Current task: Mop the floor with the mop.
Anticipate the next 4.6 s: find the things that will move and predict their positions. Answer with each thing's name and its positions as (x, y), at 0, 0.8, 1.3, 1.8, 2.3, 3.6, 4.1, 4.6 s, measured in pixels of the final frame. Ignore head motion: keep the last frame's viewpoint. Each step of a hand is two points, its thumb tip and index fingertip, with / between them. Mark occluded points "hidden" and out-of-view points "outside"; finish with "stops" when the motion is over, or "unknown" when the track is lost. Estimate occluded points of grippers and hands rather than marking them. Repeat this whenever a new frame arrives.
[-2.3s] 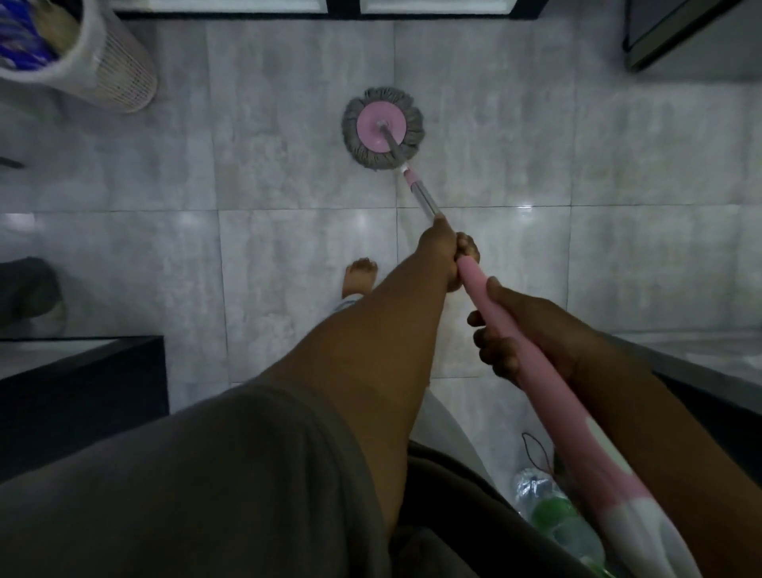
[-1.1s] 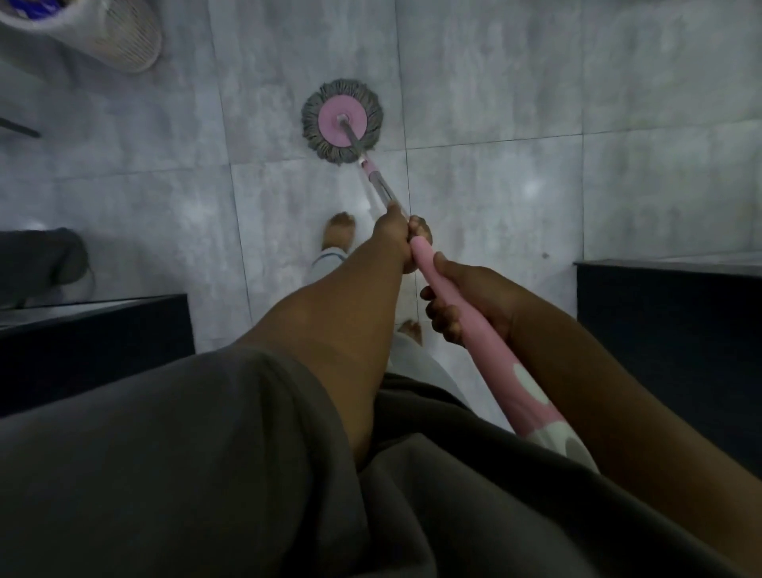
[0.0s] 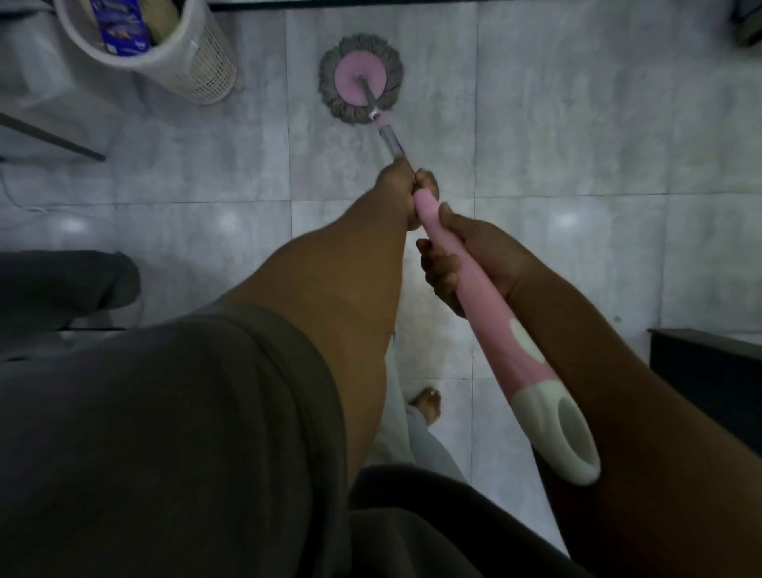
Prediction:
pink spin mop: (424, 200) (380, 272) (324, 110) (426, 268) (661, 369) outside (616, 94) outside
left hand: (413, 155)/(422, 177) (369, 217)/(381, 243) (323, 79)/(324, 93) (407, 219)/(415, 238) (624, 292)/(637, 329) (678, 129)/(726, 140) (529, 103)/(561, 100) (673, 105)/(719, 96)
right hand: (432, 205)/(417, 246) (385, 289)/(376, 329) (319, 99)/(313, 138) (441, 280)/(438, 330) (722, 409)/(684, 451) outside (672, 70)/(730, 91) outside

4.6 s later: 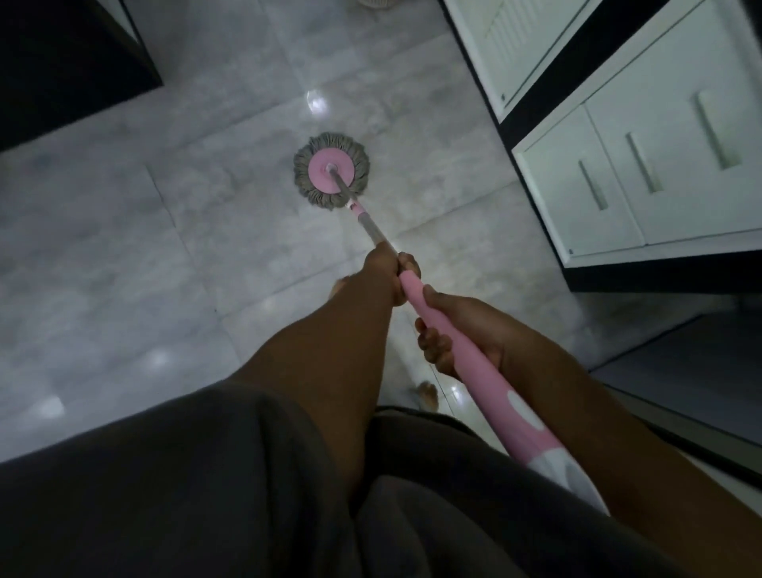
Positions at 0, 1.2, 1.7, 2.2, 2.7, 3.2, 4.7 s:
pink spin mop: (410, 280) (341, 183) (417, 370) (399, 387) (274, 253) (338, 376) (285, 357)
left hand: (397, 246)/(401, 257) (328, 159)/(335, 170) (394, 319)/(406, 333) (371, 334)/(384, 358) (258, 221)/(266, 237) (316, 328)/(327, 347) (260, 316)/(276, 332)
right hand: (416, 291)/(415, 331) (340, 188)/(342, 212) (431, 395)/(438, 435) (412, 409)/(421, 451) (268, 259)/(273, 289) (343, 400)/(352, 436) (287, 375)/(299, 408)

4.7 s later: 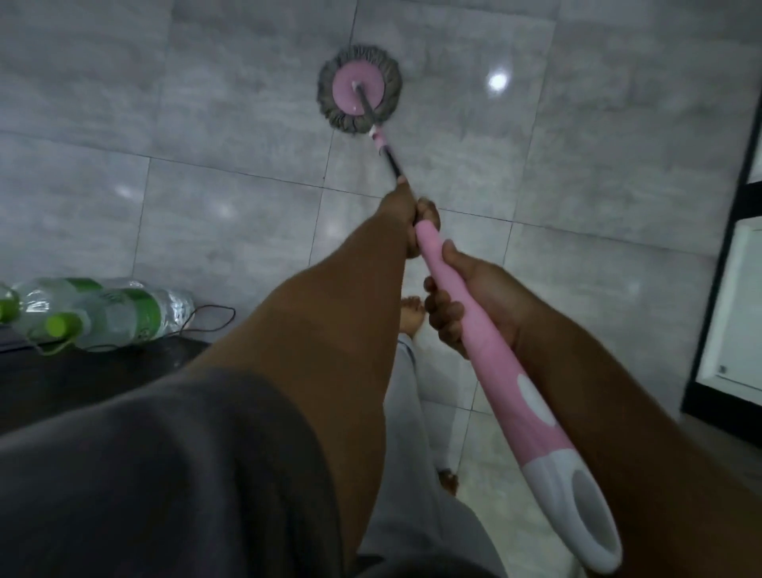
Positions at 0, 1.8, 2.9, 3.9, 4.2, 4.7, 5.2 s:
pink spin mop: (426, 231) outside outside outside outside outside outside
left hand: (412, 179)/(421, 205) (490, 577)/outside (547, 497)/(551, 536) outside outside (381, 511)/(384, 551) outside
right hand: (437, 242)/(425, 289) outside outside outside outside outside outside

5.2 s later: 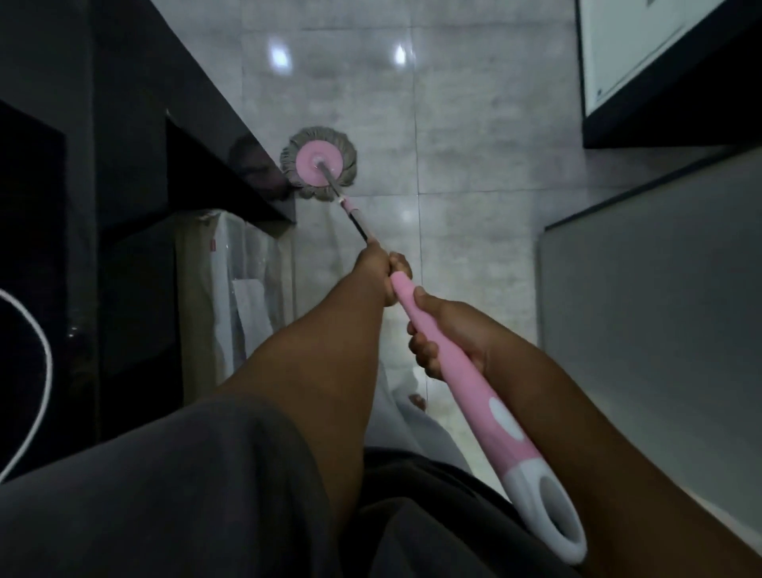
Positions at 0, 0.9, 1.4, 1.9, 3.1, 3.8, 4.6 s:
pink spin mop: (401, 281) (428, 172) (456, 311) (485, 503) (407, 459) outside (461, 494)
left hand: (383, 235)/(393, 257) (419, 147)/(424, 156) (434, 261)/(447, 283) (464, 417)/(473, 454) (393, 380)/(402, 414) (417, 487)/(428, 526) (446, 414)/(454, 446)
right hand: (409, 291)/(408, 333) (436, 167)/(427, 201) (470, 326)/(466, 372) (508, 553)/outside (414, 497)/(413, 548) outside (482, 543)/outside

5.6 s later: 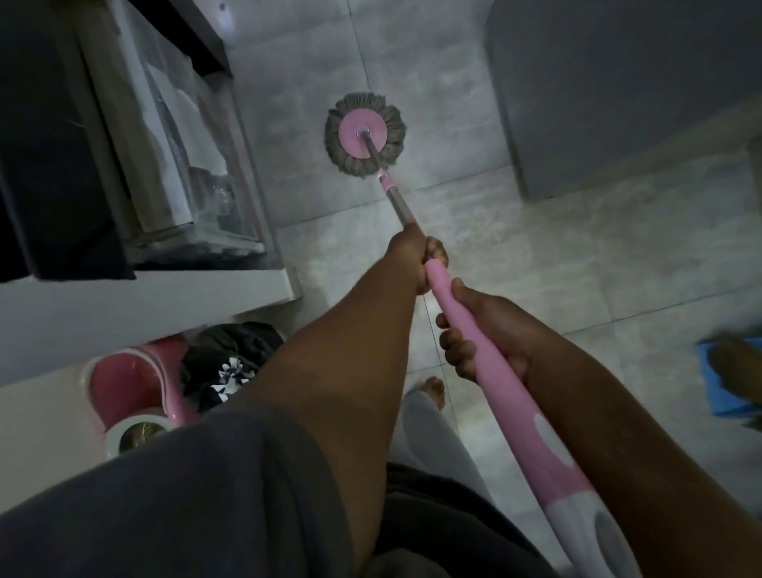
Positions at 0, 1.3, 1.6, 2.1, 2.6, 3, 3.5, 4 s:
pink spin mop: (436, 271) (426, 486) (416, 455) (355, 368) outside outside (441, 409) (421, 469)
left hand: (420, 221)/(429, 242) (403, 413)/(408, 437) (396, 387)/(404, 407) (341, 304)/(349, 330) (459, 494)/(465, 521) (464, 509)/(471, 540) unknown
right hand: (448, 283)/(440, 328) (445, 550)/outside (429, 512)/(428, 553) (348, 408)/(351, 443) outside outside (436, 411)/(435, 440) (419, 523)/(418, 560)

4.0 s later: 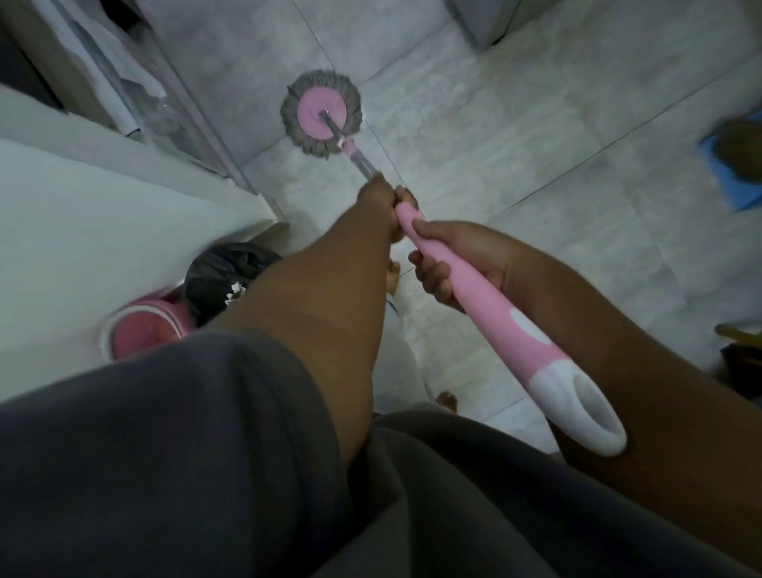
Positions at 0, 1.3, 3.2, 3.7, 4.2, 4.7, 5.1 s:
pink spin mop: (406, 213) (322, 307) (484, 283) (444, 463) (513, 279) (507, 294) (444, 480)
left hand: (382, 176)/(391, 191) (312, 266)/(320, 282) unknown
right hand: (405, 225)/(413, 254) (304, 333)/(313, 361) (479, 286)/(466, 318) (444, 511)/(422, 541) (529, 296)/(503, 322) (519, 314)/(494, 339) (444, 525)/(413, 542)

